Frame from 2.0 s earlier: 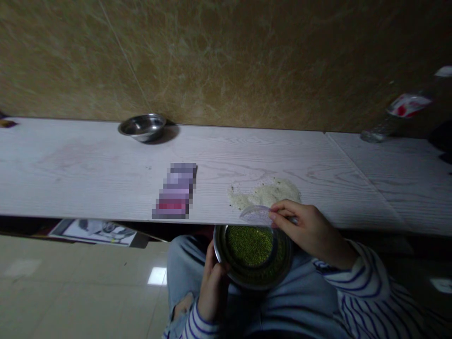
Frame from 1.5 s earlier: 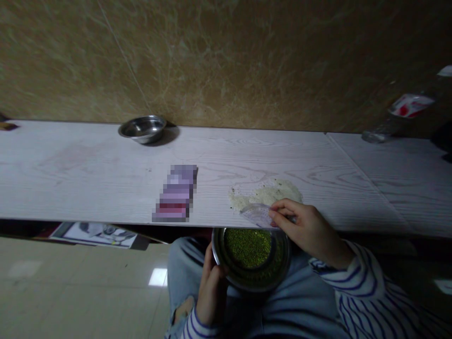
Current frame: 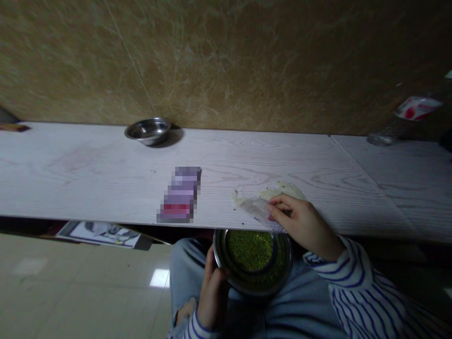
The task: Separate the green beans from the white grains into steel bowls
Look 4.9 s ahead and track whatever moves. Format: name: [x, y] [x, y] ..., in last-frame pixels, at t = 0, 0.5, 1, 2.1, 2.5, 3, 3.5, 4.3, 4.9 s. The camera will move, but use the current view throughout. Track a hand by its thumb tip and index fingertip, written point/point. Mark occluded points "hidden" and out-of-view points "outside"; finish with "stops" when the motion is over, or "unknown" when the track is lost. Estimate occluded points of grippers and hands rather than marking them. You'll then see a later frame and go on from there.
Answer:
steel bowl of green beans: [252, 259] [252, 258] [242, 259] [250, 263] [247, 263] [259, 261] [248, 259] [245, 259] [244, 260]
clear plastic protractor: [261, 212] [264, 208] [249, 210] [255, 207] [257, 205] [286, 194] [253, 190] [249, 199] [256, 209]
pile of white grains: [271, 198] [271, 197] [274, 196] [278, 195] [278, 193] [282, 200] [274, 202] [274, 202] [274, 193]
left hand: [226, 263]/[221, 236] [224, 263]/[220, 236] [215, 267]/[211, 237] [222, 270]/[215, 240] [221, 270]/[215, 241] [233, 263]/[228, 236] [222, 262]/[216, 235] [216, 264]/[212, 237] [216, 266]/[211, 238]
right hand: [267, 206]/[266, 210] [270, 202]/[269, 204] [257, 203]/[254, 206] [262, 203]/[263, 205] [263, 202]/[266, 205] [290, 191]/[292, 194] [258, 185]/[258, 189] [256, 193]/[254, 197] [262, 203]/[261, 207]

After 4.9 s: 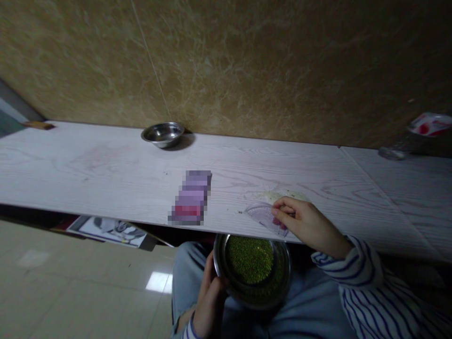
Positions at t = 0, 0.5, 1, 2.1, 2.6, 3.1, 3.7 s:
steel bowl of green beans: [252, 268] [251, 268] [248, 268] [244, 267] [240, 269] [244, 274] [260, 275]
clear plastic protractor: [266, 217] [260, 215] [255, 216] [253, 220] [251, 227] [237, 218] [277, 198]
left hand: [224, 271]/[219, 243] [224, 272]/[219, 244] [221, 273]/[216, 243] [218, 274]/[213, 244] [212, 279]/[207, 245] [219, 281]/[212, 251] [233, 278]/[226, 246]
right hand: [272, 211]/[271, 215] [267, 210]/[266, 214] [262, 209]/[260, 212] [259, 213]/[257, 217] [257, 220]/[257, 224] [245, 219]/[245, 219] [287, 197]/[286, 201]

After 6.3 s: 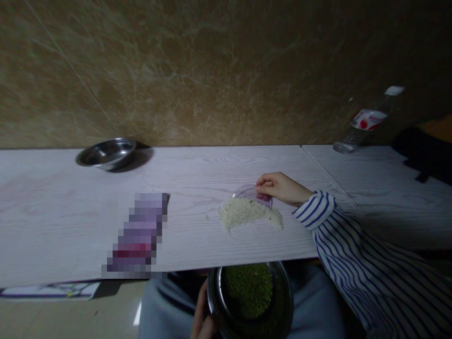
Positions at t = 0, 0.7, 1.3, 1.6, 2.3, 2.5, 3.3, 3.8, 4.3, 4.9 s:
steel bowl of green beans: [250, 297] [252, 305] [252, 307] [258, 309] [263, 310] [262, 311] [255, 307] stops
clear plastic protractor: [253, 196] [255, 210] [278, 204] [302, 218] [306, 237] [304, 235] [283, 237] [304, 240] [301, 229] [288, 240]
left hand: [216, 301]/[213, 276] [219, 311]/[216, 279] [219, 317]/[216, 280] [225, 321]/[218, 280] [231, 325]/[222, 286] [230, 325]/[223, 284] [225, 325]/[218, 282] stops
right hand: [252, 191]/[257, 191] [256, 203]/[257, 205] [278, 198]/[280, 201] [302, 209]/[309, 212] [307, 233]/[314, 234] [304, 231]/[312, 233] [285, 232]/[294, 234] [302, 230]/[312, 233] [303, 222]/[309, 224] [289, 231]/[296, 232]

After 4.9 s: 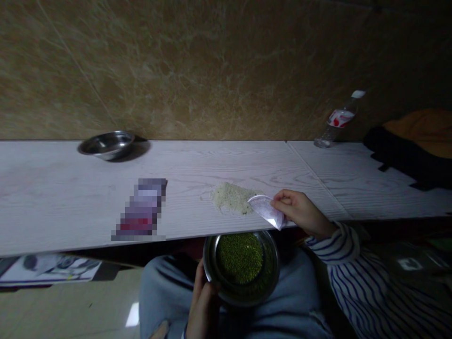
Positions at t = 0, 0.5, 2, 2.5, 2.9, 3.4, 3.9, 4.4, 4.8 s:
clear plastic protractor: [267, 210] [271, 212] [264, 215] [261, 221] [265, 219] [262, 220] [259, 220] [264, 215] [261, 217]
right hand: [267, 203]/[274, 204] [269, 207]/[277, 208] [269, 213]/[270, 214] [272, 219]/[273, 222] [271, 214]/[272, 217] [269, 218]/[270, 221] [266, 217]/[267, 220] [270, 211]/[271, 213] [267, 214]/[269, 216]

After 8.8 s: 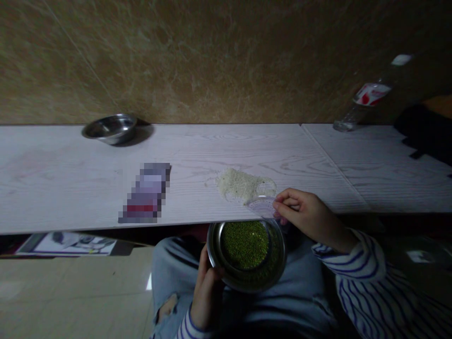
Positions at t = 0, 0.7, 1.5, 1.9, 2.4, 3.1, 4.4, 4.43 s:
steel bowl of green beans: [246, 252] [245, 253] [241, 252] [237, 253] [225, 254] [234, 253] stops
clear plastic protractor: [266, 207] [264, 205] [253, 214] [248, 205] [233, 211] [263, 193] [251, 203] [253, 202]
left hand: [219, 262]/[215, 236] [218, 263]/[213, 235] [216, 260]/[210, 234] [211, 261]/[206, 234] [199, 263]/[195, 236] [208, 263]/[204, 236] stops
right hand: [271, 206]/[274, 208] [270, 202]/[272, 204] [261, 211]/[263, 214] [255, 201]/[255, 203] [241, 206]/[239, 209] [267, 189]/[267, 190] [257, 199]/[256, 202] [260, 197]/[259, 200]

